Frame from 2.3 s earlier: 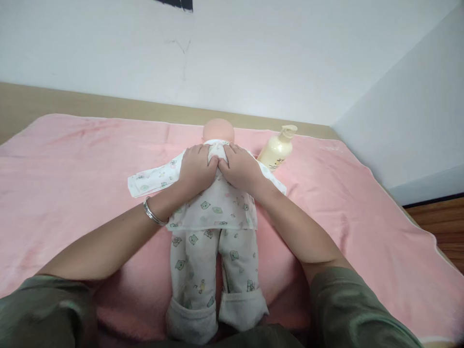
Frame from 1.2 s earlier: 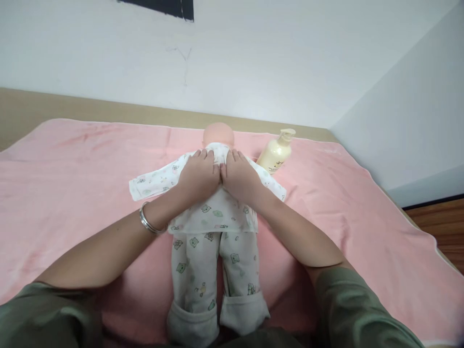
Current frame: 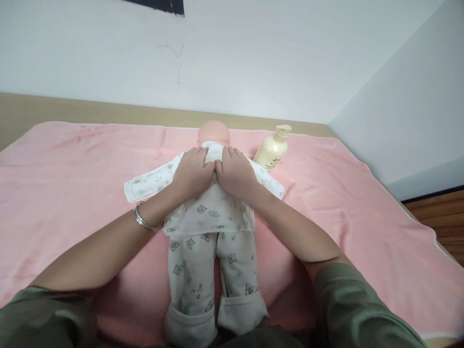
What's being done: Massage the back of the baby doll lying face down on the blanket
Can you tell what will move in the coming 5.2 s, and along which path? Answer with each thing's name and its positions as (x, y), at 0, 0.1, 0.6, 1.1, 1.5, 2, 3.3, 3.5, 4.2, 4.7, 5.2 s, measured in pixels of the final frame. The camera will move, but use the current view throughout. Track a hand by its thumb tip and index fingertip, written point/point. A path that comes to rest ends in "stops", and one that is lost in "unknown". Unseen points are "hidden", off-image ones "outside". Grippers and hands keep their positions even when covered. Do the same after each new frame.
left hand: (208, 161)/(210, 165) (204, 157)/(205, 163) (205, 159)/(210, 153) (206, 157)/(205, 150) (206, 157)/(208, 157) (206, 157)/(208, 152) (206, 158)/(205, 142) (206, 158)/(206, 144) (205, 157)/(204, 143) (209, 160)/(210, 160) (215, 168)/(214, 157)
right hand: (217, 160)/(219, 155) (212, 169)/(214, 154) (217, 157)/(218, 151) (217, 160)/(212, 150) (216, 163)/(209, 151) (217, 161)/(209, 147) (214, 163)/(205, 152) (214, 163)/(206, 151) (214, 162)/(206, 151) (217, 159)/(218, 147) (220, 153)/(222, 150)

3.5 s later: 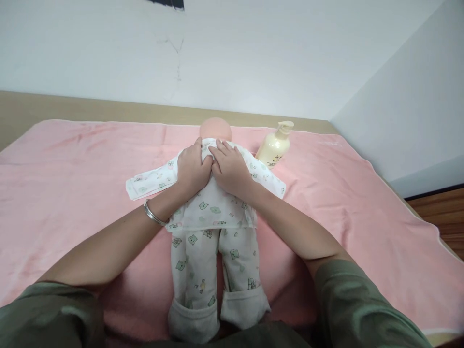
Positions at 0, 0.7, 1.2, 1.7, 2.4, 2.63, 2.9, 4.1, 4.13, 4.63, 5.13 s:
left hand: (208, 155)/(207, 142) (207, 155)/(206, 141) (211, 157)/(211, 158) (216, 165)/(215, 154) (210, 158)/(211, 158) (207, 155)/(208, 158) (213, 161)/(212, 158) (208, 155)/(209, 159) (208, 155)/(209, 159) (208, 154)/(209, 159) (207, 155)/(211, 155)
right hand: (216, 160)/(208, 148) (215, 160)/(207, 148) (218, 157)/(219, 145) (222, 150)/(224, 148) (221, 156)/(224, 150) (220, 161)/(219, 153) (222, 154)/(224, 147) (218, 156)/(222, 142) stops

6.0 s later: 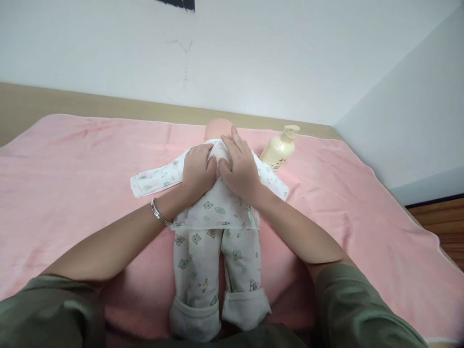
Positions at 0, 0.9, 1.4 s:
left hand: (212, 156)/(216, 154) (210, 152)/(213, 143) (261, 106)/(279, 116)
right hand: (225, 159)/(218, 138) (228, 169)/(219, 157) (300, 104)/(297, 86)

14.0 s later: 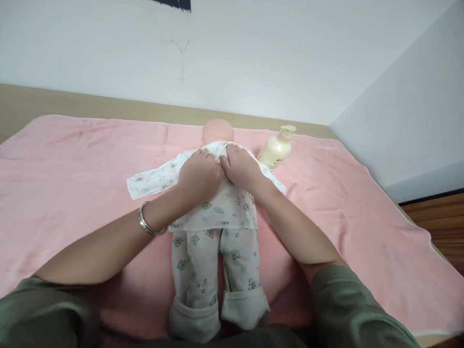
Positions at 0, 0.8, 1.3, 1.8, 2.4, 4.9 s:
left hand: (215, 163)/(215, 173) (212, 155)/(211, 163) (212, 154)/(211, 160) (212, 155)/(212, 160) (214, 159)/(213, 160) (210, 156)/(213, 157)

